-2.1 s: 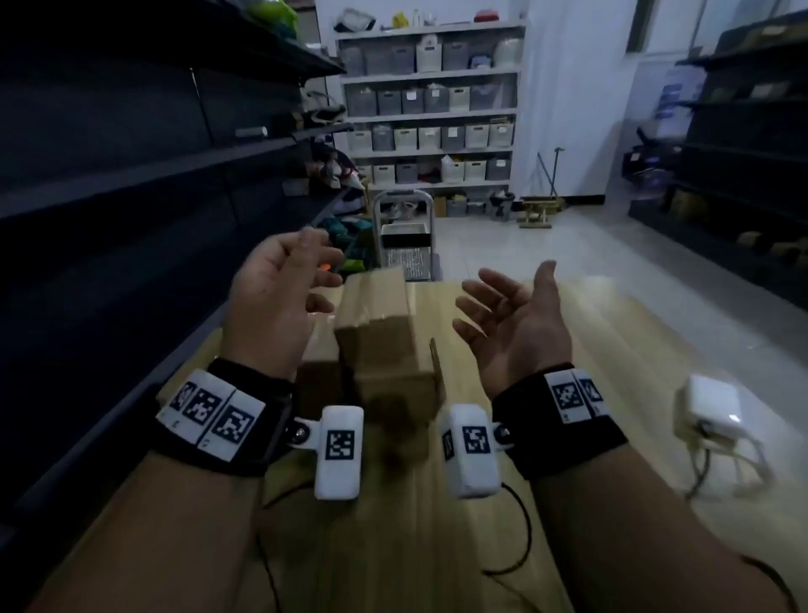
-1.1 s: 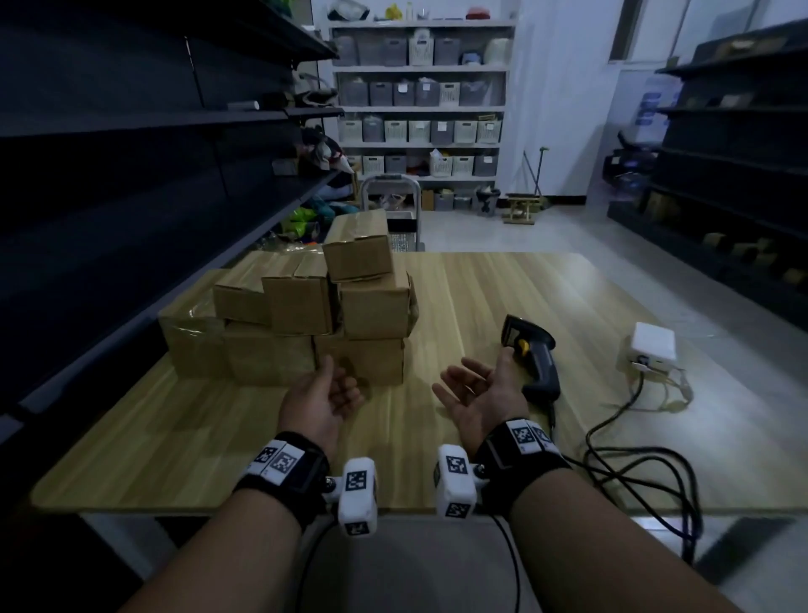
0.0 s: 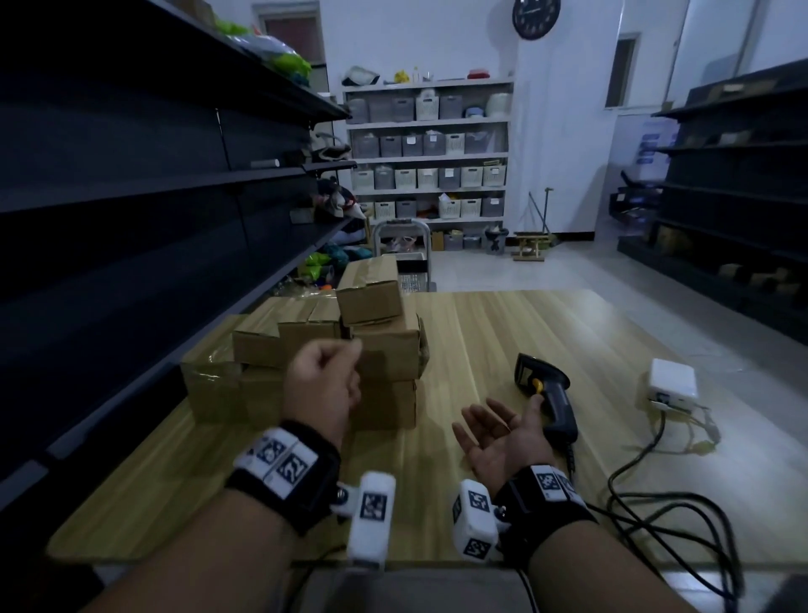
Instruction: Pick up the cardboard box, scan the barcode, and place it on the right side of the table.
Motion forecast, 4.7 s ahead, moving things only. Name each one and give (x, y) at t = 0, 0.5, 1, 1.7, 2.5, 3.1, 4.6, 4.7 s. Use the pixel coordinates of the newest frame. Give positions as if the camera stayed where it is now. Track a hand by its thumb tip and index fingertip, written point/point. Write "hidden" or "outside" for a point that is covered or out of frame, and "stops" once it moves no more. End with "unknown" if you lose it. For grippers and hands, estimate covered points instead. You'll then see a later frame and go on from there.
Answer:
small flat cardboard box with label: (369, 289) (383, 274) (422, 267) (408, 432) (426, 445) (419, 446) (447, 432) (445, 430)
black handheld barcode scanner: (550, 396) (550, 396) (550, 396) (550, 396) (550, 396) (550, 396) (540, 382) (541, 381)
left hand: (353, 346)/(355, 352) (415, 278)/(370, 263) (395, 258)/(395, 269) (349, 403)/(395, 424) (370, 391)/(408, 442) (382, 452)/(407, 453) (424, 454)/(431, 435) (427, 452)/(433, 435)
right hand: (533, 390)/(481, 400) (541, 391)/(483, 397) (541, 392)/(485, 397) (484, 391)/(462, 394) (471, 403)/(457, 418) (462, 398)/(448, 407) (544, 384)/(569, 387) (527, 390)/(563, 401)

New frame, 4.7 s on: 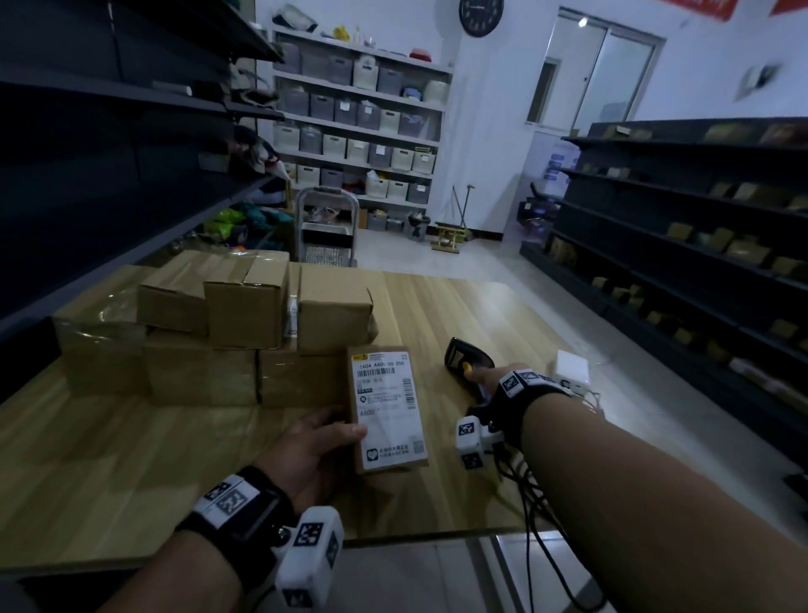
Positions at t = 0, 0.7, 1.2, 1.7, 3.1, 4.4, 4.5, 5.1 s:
small flat cardboard box with label: (388, 409) (380, 407) (380, 406) (383, 410) (381, 410) (481, 367) (485, 372) (502, 372)
black handheld barcode scanner: (472, 365) (488, 373) (496, 398) (490, 426) (508, 406) (560, 413) stops
left hand: (373, 432)/(373, 414) (366, 437)/(374, 411) (365, 435)/(367, 404) (365, 440)/(369, 411) (378, 443)/(370, 408) (478, 364)/(466, 373) (481, 367)/(463, 380) (496, 352)/(481, 346)
right hand: (461, 373)/(488, 384) (475, 378)/(471, 388) (465, 402)/(470, 391) (456, 432)/(461, 429) (477, 394)/(465, 394) (564, 378)/(532, 383) stops

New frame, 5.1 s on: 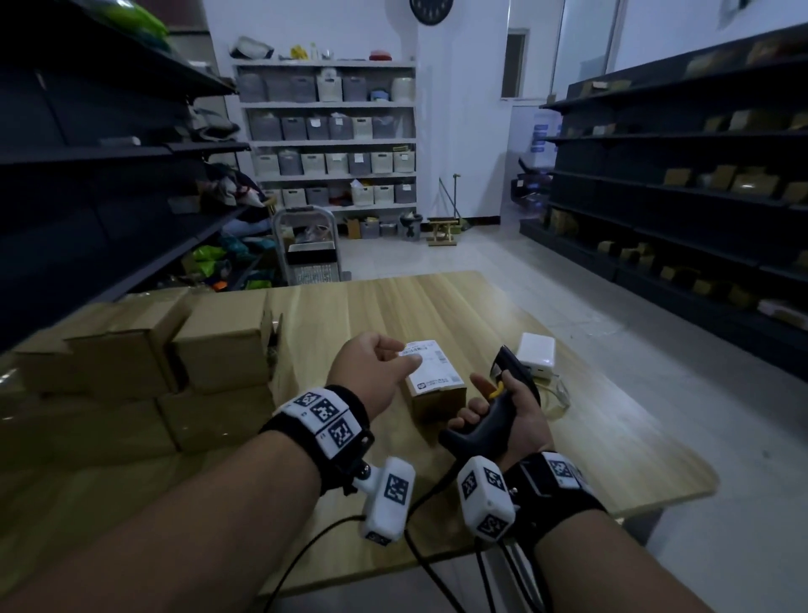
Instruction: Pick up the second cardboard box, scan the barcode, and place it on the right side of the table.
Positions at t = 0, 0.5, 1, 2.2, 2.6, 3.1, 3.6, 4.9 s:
small cardboard box with label: (227, 337) (218, 331) (208, 324) (389, 393) (384, 397) (362, 379) (349, 374) (342, 374)
black handheld barcode scanner: (497, 408) (495, 408) (496, 408) (486, 406) (486, 407) (489, 408) (440, 375) (459, 367)
left hand: (418, 354)/(402, 350) (319, 317)/(263, 292) (290, 343)/(269, 316) (351, 396)/(356, 368) (366, 384)/(362, 373) (343, 397)/(327, 373) (340, 390)/(307, 349) (339, 386)/(305, 346)
right hand: (499, 371)/(472, 381) (494, 372)/(472, 383) (492, 372)/(469, 381) (477, 371)/(449, 374) (475, 372)/(447, 372) (480, 374)/(477, 395) (404, 371)/(419, 377) (411, 360)/(423, 361)

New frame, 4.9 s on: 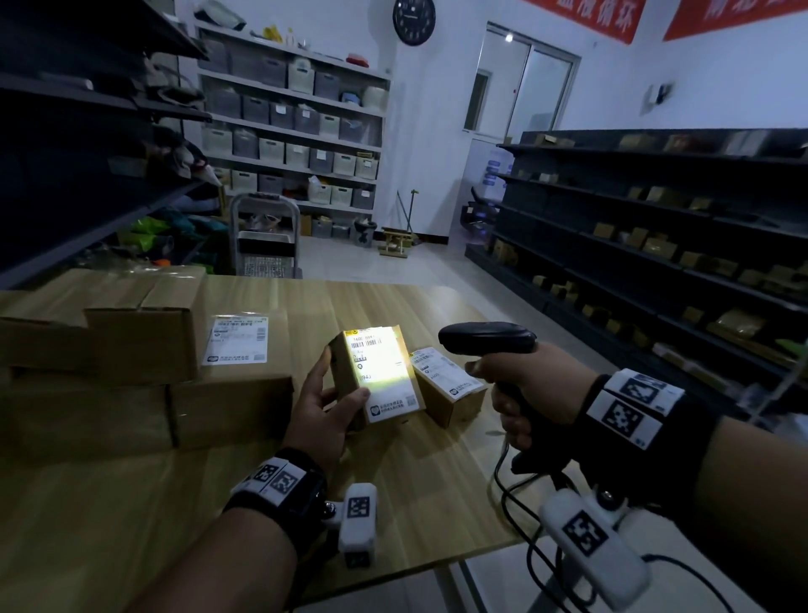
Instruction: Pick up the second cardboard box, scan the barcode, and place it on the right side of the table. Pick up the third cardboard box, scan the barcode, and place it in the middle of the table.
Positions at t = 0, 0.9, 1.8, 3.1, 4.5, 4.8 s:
small cardboard box with label: (376, 375) (376, 376) (375, 375) (395, 334) (426, 341) (426, 341)
black handheld barcode scanner: (514, 379) (501, 390) (507, 381) (513, 415) (522, 421) (501, 415)
left hand: (371, 387)/(326, 344) (366, 391)/(334, 345) (364, 387)/(332, 342) (380, 326)/(378, 334) (372, 336)/(359, 357) (306, 311)/(291, 309)
right hand: (470, 369)/(473, 371) (458, 381)/(478, 387) (479, 350)/(479, 376) (506, 384)/(500, 401) (519, 385)/(514, 405) (492, 373)/(491, 400)

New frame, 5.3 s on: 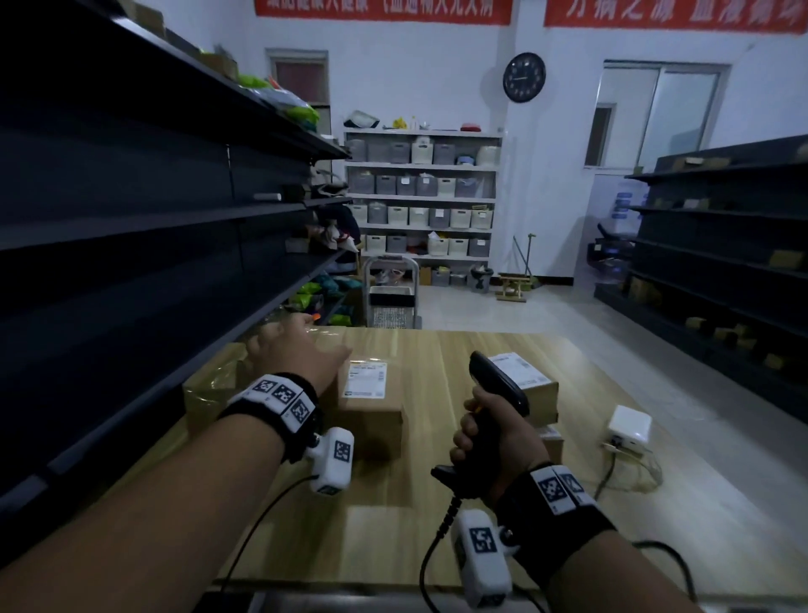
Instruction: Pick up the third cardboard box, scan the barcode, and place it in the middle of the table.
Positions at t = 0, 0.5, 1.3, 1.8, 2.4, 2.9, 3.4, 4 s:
small taped cardboard box with label: (303, 348) (339, 352) (387, 405) (358, 429) (350, 433) stops
black handheld barcode scanner: (487, 421) (470, 417) (449, 412) (431, 431) (410, 443) (407, 443) (414, 446) (460, 452)
left hand: (349, 346)/(307, 322) (349, 348)/(303, 334) (344, 404)/(345, 387) (354, 439)/(343, 430) (347, 445)/(332, 436) (349, 447)/(329, 441) stops
right hand: (468, 391)/(467, 410) (448, 392)/(449, 408) (421, 392)/(420, 386) (401, 413)/(411, 429) (379, 442)/(392, 453) (373, 441)/(384, 452) (381, 446)/(387, 450) (427, 428)/(429, 442)

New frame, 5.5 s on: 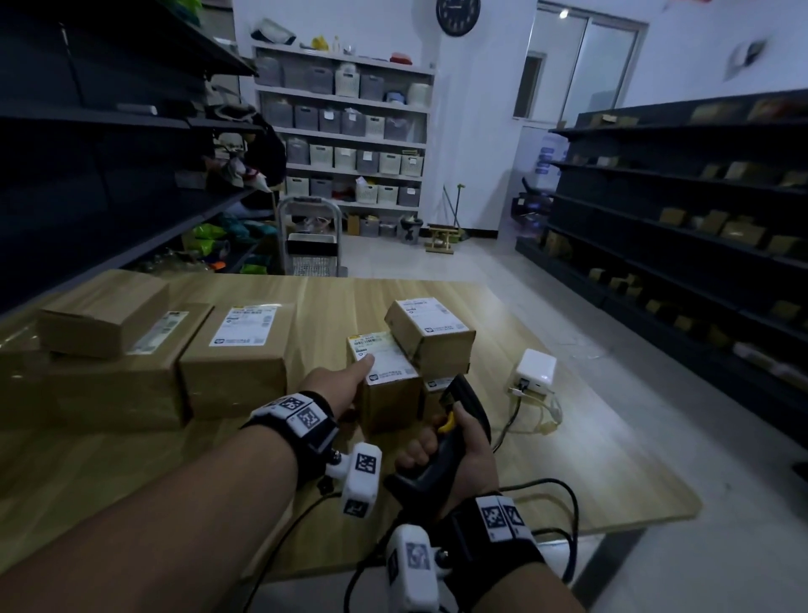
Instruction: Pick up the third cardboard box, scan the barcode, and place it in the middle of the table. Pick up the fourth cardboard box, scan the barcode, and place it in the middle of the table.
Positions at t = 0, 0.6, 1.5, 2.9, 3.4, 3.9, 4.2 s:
larger cardboard box with label: (241, 358) (244, 358) (288, 403) (274, 382) (255, 370) (261, 368) (249, 366)
black handheld barcode scanner: (446, 449) (444, 446) (437, 446) (415, 449) (394, 441) (357, 380) (357, 382)
left hand: (378, 354)/(362, 389) (304, 322)/(270, 311) (262, 373)/(218, 359) (244, 397)/(216, 371) (245, 407)/(197, 372) (245, 411)/(195, 366) (236, 415)/(189, 364)
right hand: (448, 401)/(434, 428) (444, 401)/(431, 426) (439, 402)/(412, 416) (398, 411)/(372, 416) (360, 418)/(383, 436) (309, 378)/(320, 386) (309, 381)/(320, 384)

